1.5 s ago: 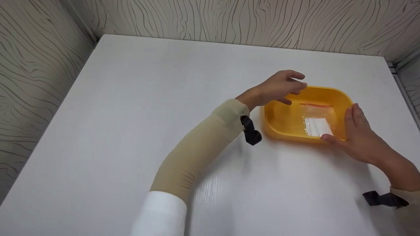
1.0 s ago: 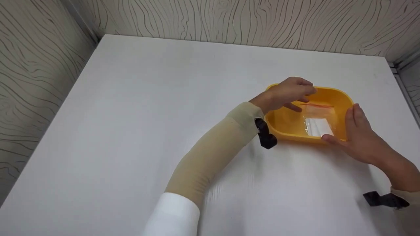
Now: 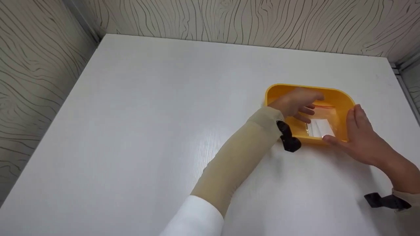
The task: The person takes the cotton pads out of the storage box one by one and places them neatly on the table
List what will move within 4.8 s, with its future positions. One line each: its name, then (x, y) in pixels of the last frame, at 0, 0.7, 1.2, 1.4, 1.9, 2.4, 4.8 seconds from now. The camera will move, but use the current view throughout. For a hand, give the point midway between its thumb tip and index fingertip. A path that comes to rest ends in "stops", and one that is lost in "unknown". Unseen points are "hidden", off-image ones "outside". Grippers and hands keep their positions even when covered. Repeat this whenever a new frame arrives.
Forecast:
left hand: (325, 106) (322, 112) (323, 111) (324, 113) (332, 113) (333, 111) (327, 114)

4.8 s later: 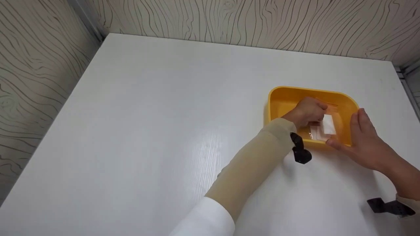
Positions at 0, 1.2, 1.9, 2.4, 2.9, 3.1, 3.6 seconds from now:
clear zip bag with white cotton pad: (330, 120) (335, 112) (331, 108) (329, 105) (326, 100) (322, 97) (310, 94)
left hand: (330, 117) (332, 111) (330, 106) (328, 103) (325, 99) (320, 97) (308, 94)

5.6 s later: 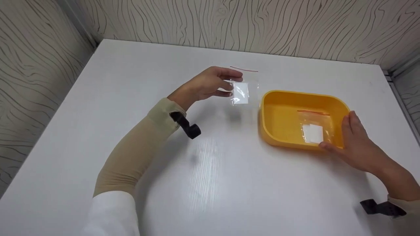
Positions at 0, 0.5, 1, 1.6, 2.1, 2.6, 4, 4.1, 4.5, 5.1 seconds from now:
clear zip bag with white cotton pad: (245, 88) (233, 89) (222, 91) (205, 94) (191, 94) (180, 95) (151, 98) (149, 98) (147, 99) (146, 102)
left hand: (243, 89) (230, 91) (218, 94) (203, 96) (189, 96) (178, 96) (150, 99) (149, 100) (147, 101) (147, 104)

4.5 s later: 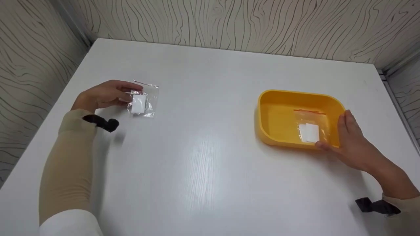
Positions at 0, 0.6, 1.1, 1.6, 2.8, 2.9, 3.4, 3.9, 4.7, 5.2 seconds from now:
left hand: (143, 101) (143, 104) (144, 102) (142, 100) (140, 90) (141, 90) (146, 86) (149, 83) (159, 84) (168, 83)

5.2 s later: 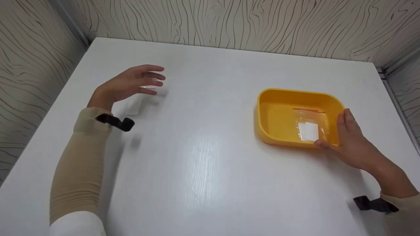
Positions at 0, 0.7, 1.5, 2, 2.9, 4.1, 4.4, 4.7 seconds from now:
left hand: (167, 83) (178, 82) (189, 81) (200, 82) (222, 84) (250, 86) (256, 87) (264, 88)

